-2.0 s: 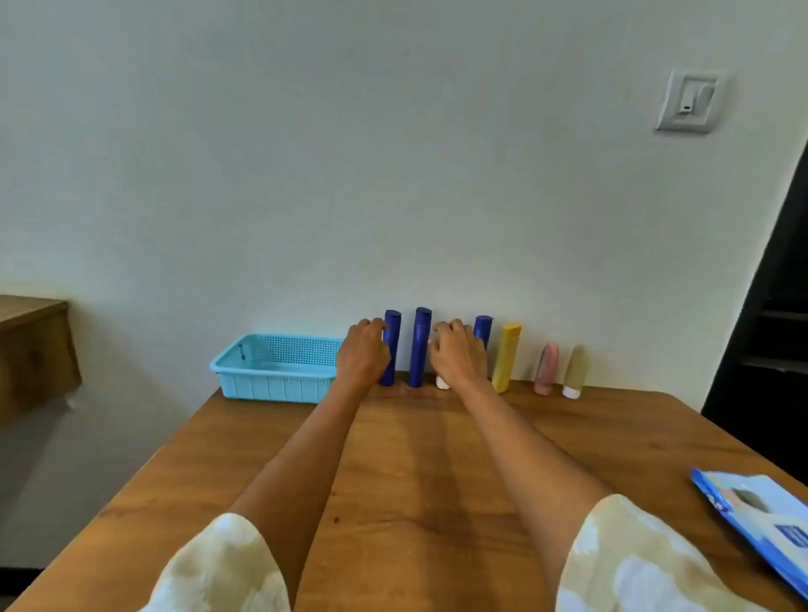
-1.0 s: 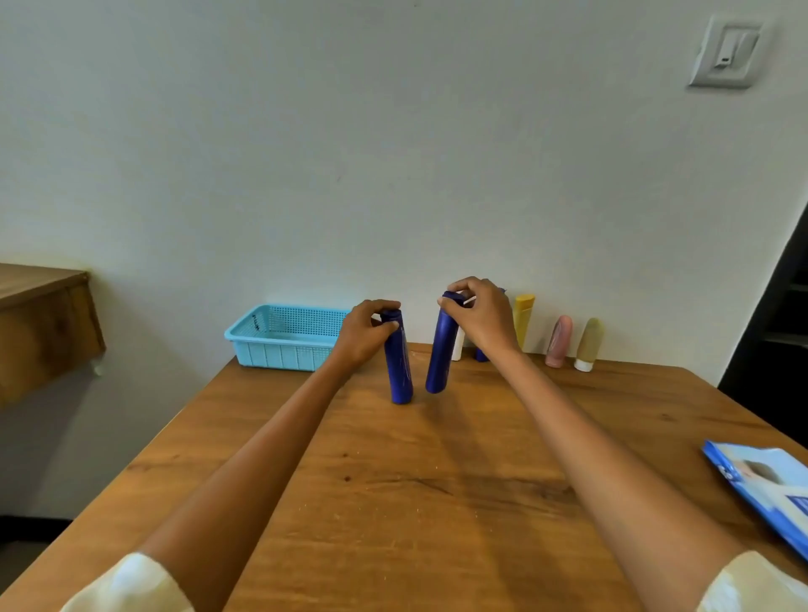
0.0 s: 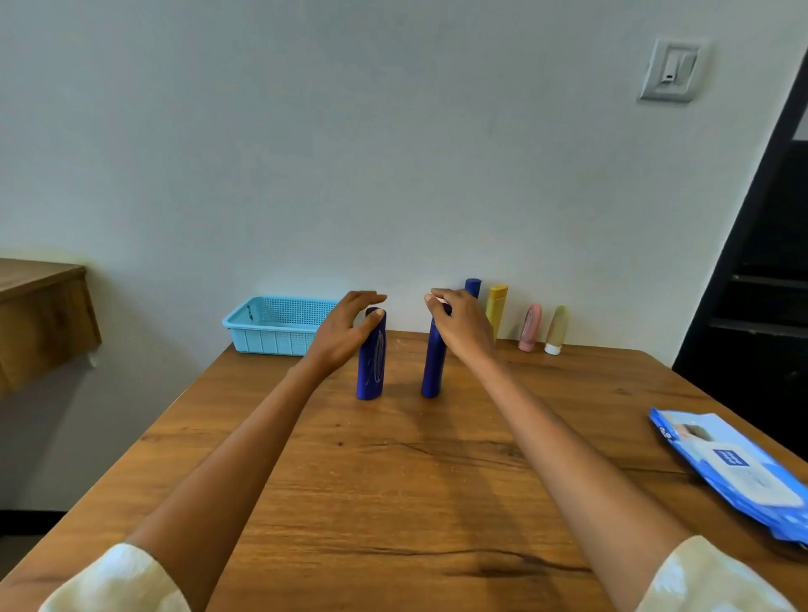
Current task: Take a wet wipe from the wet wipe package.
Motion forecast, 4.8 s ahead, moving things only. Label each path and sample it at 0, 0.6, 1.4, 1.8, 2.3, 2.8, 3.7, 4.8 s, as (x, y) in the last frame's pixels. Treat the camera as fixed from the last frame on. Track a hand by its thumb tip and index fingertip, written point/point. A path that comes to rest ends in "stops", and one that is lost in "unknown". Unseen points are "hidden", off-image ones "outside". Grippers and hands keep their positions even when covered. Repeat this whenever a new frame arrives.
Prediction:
blue wet wipe package: (737, 469) (737, 469) (632, 447) (620, 442) (627, 444) (634, 448) (633, 446) (623, 439)
left hand: (381, 312)/(384, 296) (627, 408)/(634, 390) (649, 456)/(625, 407) (636, 456)/(617, 409) (622, 422)/(613, 421) (623, 422)/(612, 416) (638, 428)/(640, 418) (577, 381)/(576, 376)
right hand: (428, 294)/(433, 289) (687, 407)/(671, 394) (651, 437)/(668, 435) (627, 443)/(663, 447) (632, 444)/(654, 416) (638, 429)/(654, 428) (663, 401)/(661, 390) (647, 426)/(643, 426)

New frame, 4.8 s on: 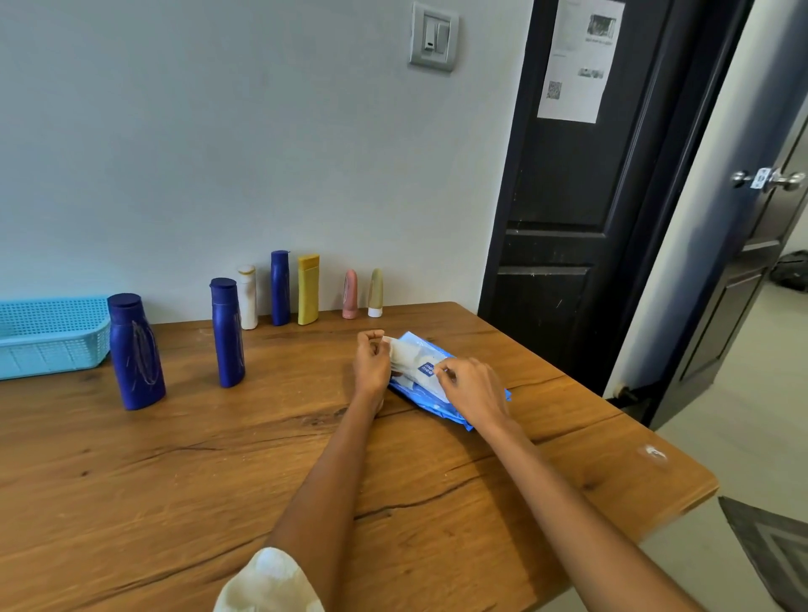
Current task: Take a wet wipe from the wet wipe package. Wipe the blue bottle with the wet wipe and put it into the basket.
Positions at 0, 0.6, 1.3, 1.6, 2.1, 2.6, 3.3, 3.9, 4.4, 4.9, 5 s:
dark blue bottle: (135, 352) (135, 352) (135, 352) (135, 352) (135, 352) (135, 352) (135, 352) (116, 313) (123, 308) (135, 305) (136, 306)
blue wet wipe package: (438, 381) (437, 381) (457, 369) stops
white wet wipe: (401, 353) (399, 353) (359, 353) (294, 327) (232, 288) (180, 267) (181, 294) (174, 285) (119, 277) (139, 278) (138, 255)
left hand: (382, 338)/(382, 333) (378, 338)/(377, 333) (352, 321)/(351, 332) (292, 325)/(290, 314) (209, 260)/(215, 273) (156, 218)/(164, 245) (114, 312)/(108, 293) (97, 261)/(109, 248) (101, 247)/(123, 240) (118, 238)/(131, 235) (120, 239)/(138, 234)
right hand: (437, 365)/(437, 366) (419, 380)/(422, 374) (355, 349)/(362, 352) (302, 317)/(304, 336) (251, 246)/(254, 240) (156, 274)/(178, 232) (183, 254)/(184, 264) (179, 242)/(182, 240) (130, 289)/(129, 272) (141, 275)/(146, 270) (144, 260)/(147, 247)

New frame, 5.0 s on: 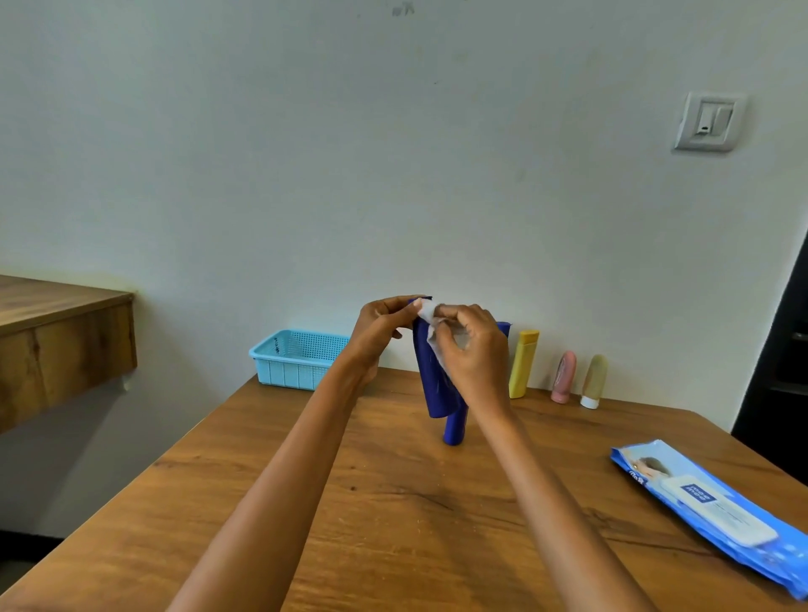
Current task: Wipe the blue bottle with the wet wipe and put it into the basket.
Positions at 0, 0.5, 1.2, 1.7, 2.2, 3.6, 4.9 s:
dark blue bottle: (428, 360) (421, 351) (427, 364) (421, 368) (420, 355) (417, 359) (394, 332)
white wet wipe: (432, 318) (417, 312) (425, 321) (417, 315) (427, 337) (418, 324) (405, 343)
left hand: (419, 303)/(431, 300) (412, 295)/(422, 294) (422, 306)/(425, 310) (413, 320)/(422, 313) (405, 305)/(414, 298) (414, 302)/(416, 319) (382, 287)/(378, 294)
right hand: (436, 322)/(438, 312) (426, 329)/(424, 307) (430, 339)/(430, 309) (419, 338)/(421, 299) (433, 349)/(433, 333) (409, 353)/(420, 308) (417, 352)/(408, 332)

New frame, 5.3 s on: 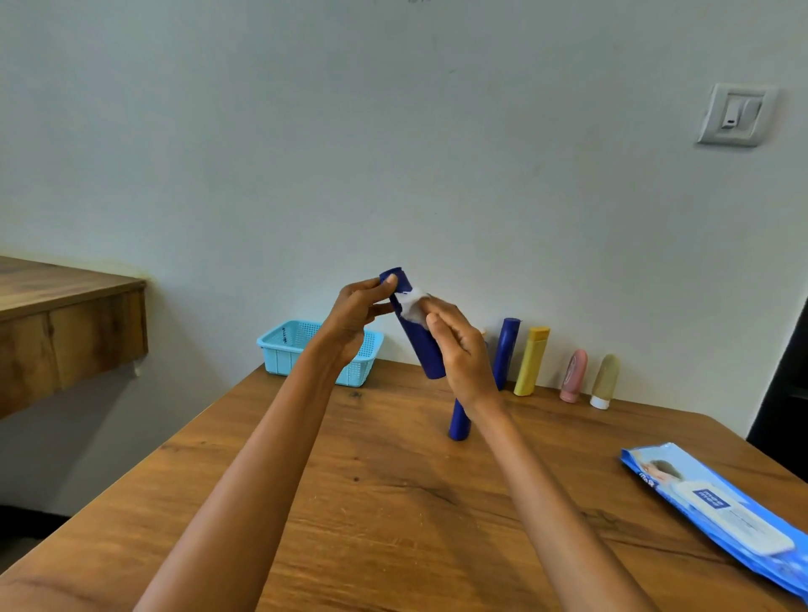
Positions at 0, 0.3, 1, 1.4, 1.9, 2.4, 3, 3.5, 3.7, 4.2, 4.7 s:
dark blue bottle: (415, 324) (402, 327) (410, 327) (387, 323) (420, 344) (402, 338) (424, 363) (390, 340) (399, 357) (411, 355) (415, 366)
white wet wipe: (412, 305) (428, 347) (414, 320) (418, 372) (430, 313) (434, 387) (423, 337) (411, 362) (400, 343) (426, 329) (420, 356)
left hand: (396, 279)/(407, 286) (382, 288)/(390, 290) (393, 282)/(402, 288) (369, 280)/(371, 283) (405, 299)/(420, 301) (383, 296)/(396, 297) (422, 310)/(427, 320) (383, 292)/(376, 300) (400, 305)/(390, 317) (396, 300)/(405, 318) (408, 311)/(403, 327)
right hand: (428, 318)/(417, 295) (440, 341)/(428, 336) (429, 331)/(419, 307) (429, 367)/(419, 344) (434, 326)/(419, 315) (428, 358)/(423, 349) (430, 328)/(432, 317) (410, 369)/(411, 357) (400, 358)/(404, 329) (413, 345)/(418, 326) (422, 349)/(423, 344)

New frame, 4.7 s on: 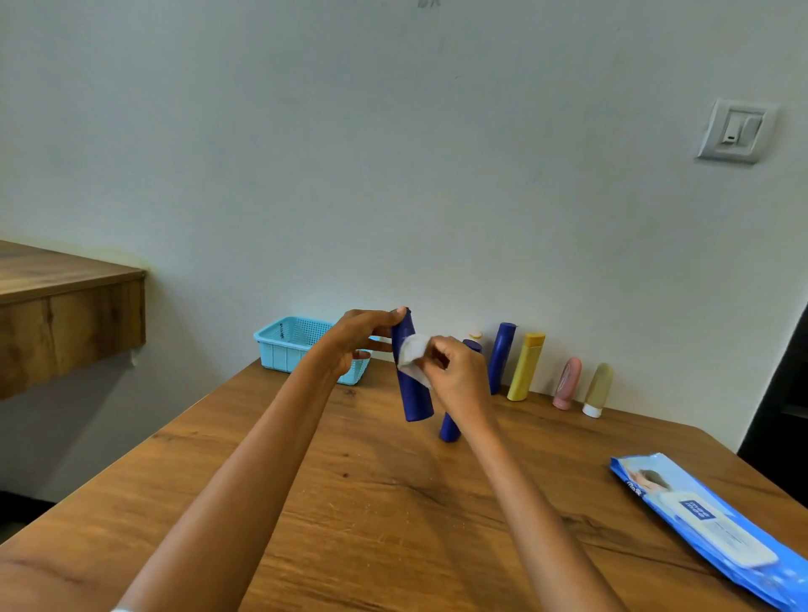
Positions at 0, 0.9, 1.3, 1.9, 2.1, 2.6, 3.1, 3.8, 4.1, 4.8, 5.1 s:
dark blue bottle: (409, 366) (412, 376) (418, 382) (414, 360) (411, 354) (422, 360) (420, 352) (397, 319) (397, 326) (427, 370) (428, 365)
white wet wipe: (414, 356) (412, 353) (398, 341) (405, 336) (423, 346) (438, 327) (430, 334) (406, 346) (431, 354) (429, 324) (430, 342)
left hand: (404, 311)/(399, 327) (417, 318)/(408, 333) (413, 319)/(404, 333) (402, 304)/(403, 317) (394, 302)/(401, 316) (409, 307)/(421, 318) (405, 303)/(414, 310) (379, 282)/(385, 288) (372, 281)/(377, 286) (420, 311)/(430, 320) (416, 309)/(426, 317)
right hand: (416, 349)/(418, 344) (407, 360)/(417, 360) (402, 357)/(405, 351) (413, 347)/(408, 331) (432, 345)/(424, 343) (437, 330)/(427, 333) (432, 339)/(432, 329) (410, 360)/(406, 338) (425, 362)/(431, 347) (419, 326)/(432, 319) (412, 344)/(432, 336)

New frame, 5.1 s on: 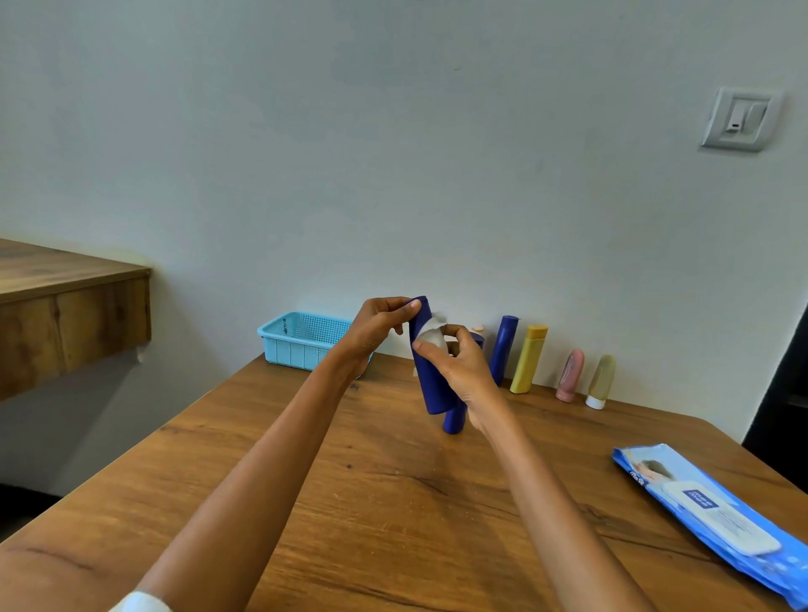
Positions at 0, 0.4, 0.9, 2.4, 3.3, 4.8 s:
dark blue bottle: (429, 357) (398, 331) (403, 353) (395, 347) (404, 356) (412, 367)
white wet wipe: (432, 334) (420, 347) (412, 330) (447, 323) (402, 327) (410, 344)
left hand: (417, 301)/(427, 310) (382, 280)/(388, 292) (400, 298)/(399, 313) (387, 300)/(376, 306) (404, 303)/(397, 310) (412, 316)/(402, 320)
right hand: (414, 336)/(433, 328) (403, 346)/(415, 345) (400, 343)/(420, 322) (446, 324)/(453, 315) (411, 348)/(409, 311) (422, 346)/(418, 331)

